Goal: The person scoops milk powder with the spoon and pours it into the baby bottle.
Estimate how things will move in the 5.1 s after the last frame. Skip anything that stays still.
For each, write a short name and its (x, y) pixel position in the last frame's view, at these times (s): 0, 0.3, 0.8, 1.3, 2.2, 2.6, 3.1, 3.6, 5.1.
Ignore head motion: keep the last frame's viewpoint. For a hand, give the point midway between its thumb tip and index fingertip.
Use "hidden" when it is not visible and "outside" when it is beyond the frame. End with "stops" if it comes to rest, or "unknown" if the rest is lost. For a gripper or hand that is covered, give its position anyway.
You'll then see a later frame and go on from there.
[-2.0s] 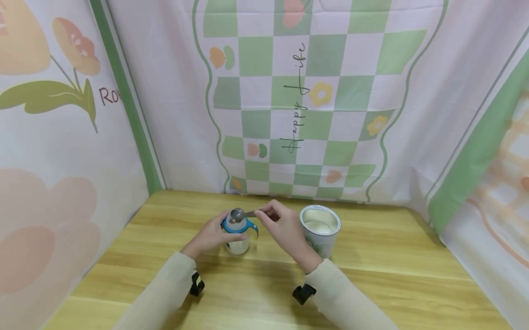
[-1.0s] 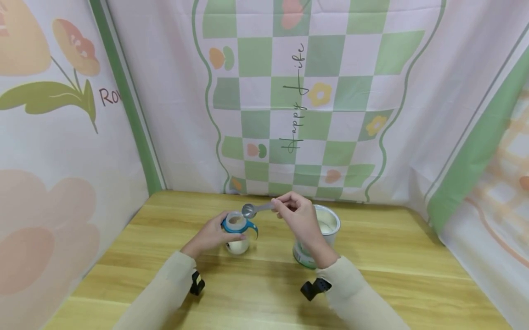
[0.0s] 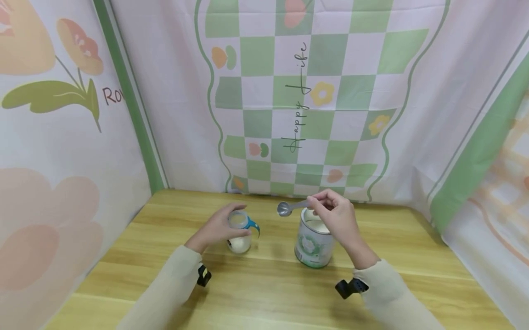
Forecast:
metal measuring spoon: (294, 206) (305, 205) (321, 208) (328, 214) (330, 219) (330, 221) (329, 222) (326, 225) (329, 218)
left hand: (260, 218) (268, 215) (286, 217) (303, 222) (327, 221) (327, 219) (333, 223) stops
right hand: (321, 200) (334, 199) (350, 202) (354, 208) (348, 216) (347, 216) (345, 219) (337, 225) (355, 211)

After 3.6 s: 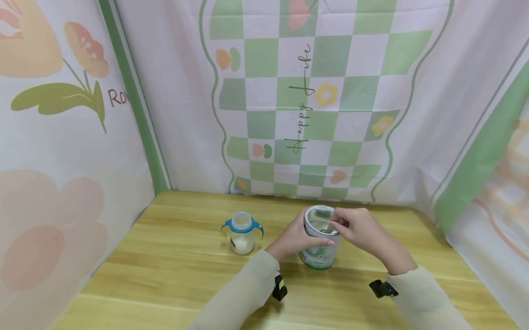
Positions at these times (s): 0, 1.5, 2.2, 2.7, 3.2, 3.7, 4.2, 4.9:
metal measuring spoon: (330, 225) (333, 219) (336, 218) (338, 220) (338, 218) (338, 215) (337, 213) (325, 210)
left hand: (337, 224) (337, 223) (336, 223) (336, 224) (335, 224) (334, 221) (330, 218) (313, 212)
right hand: (341, 226) (359, 212) (366, 211) (368, 212) (367, 211) (368, 208) (367, 207) (354, 203)

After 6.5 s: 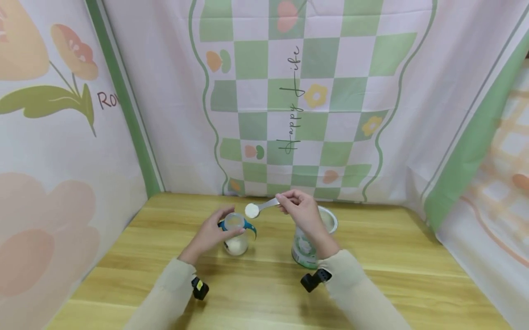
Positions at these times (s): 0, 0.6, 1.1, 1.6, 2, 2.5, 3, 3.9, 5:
metal measuring spoon: (262, 207) (250, 208) (245, 211) (243, 215) (243, 219) (242, 221) (242, 221) (243, 220) (246, 213)
right hand: (288, 198) (276, 199) (267, 204) (262, 211) (259, 222) (259, 231) (261, 232) (262, 228) (270, 212)

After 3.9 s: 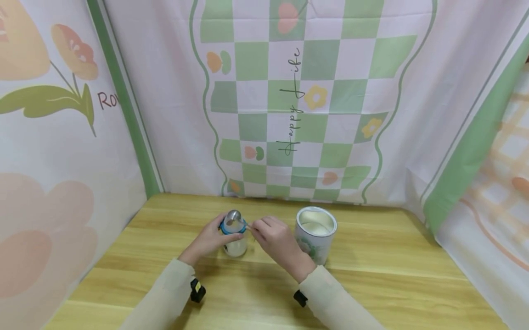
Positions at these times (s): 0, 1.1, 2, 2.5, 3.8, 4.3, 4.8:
metal measuring spoon: (242, 221) (245, 214) (257, 214) (276, 211) (325, 215) (327, 221) (325, 222)
left hand: (251, 223) (250, 223) (251, 224) (251, 223) (282, 214) (298, 221) (311, 224)
right hand: (262, 229) (269, 213) (285, 209) (303, 205) (351, 208) (349, 215) (342, 217)

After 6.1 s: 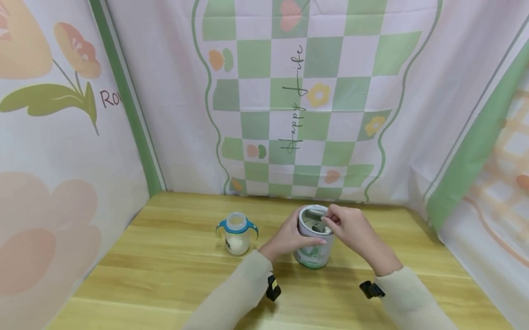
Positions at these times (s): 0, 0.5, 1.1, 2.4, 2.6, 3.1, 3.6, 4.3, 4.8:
metal measuring spoon: (322, 225) (313, 225) (315, 224) (325, 221) (325, 221) (328, 219) (331, 220) (333, 218) (332, 216)
right hand: (336, 221) (325, 226) (328, 219) (345, 215) (346, 215) (356, 212) (361, 213) (363, 211) (363, 208)

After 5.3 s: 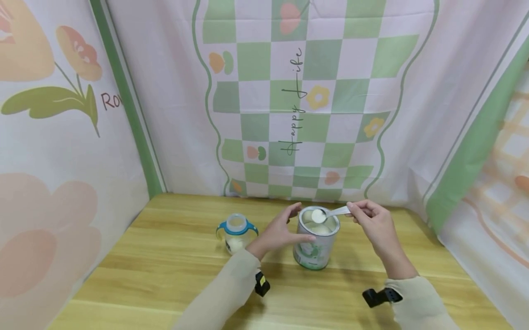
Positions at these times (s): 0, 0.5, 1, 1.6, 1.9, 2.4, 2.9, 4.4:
metal measuring spoon: (329, 214) (320, 211) (304, 207) (281, 206) (269, 208) (257, 208) (249, 210) (245, 220)
left hand: (318, 219) (308, 213) (291, 207) (269, 206) (260, 212) (251, 220) (251, 224) (251, 225)
right hand: (360, 206) (350, 202) (333, 200) (308, 197) (296, 200) (283, 200) (274, 203) (261, 221)

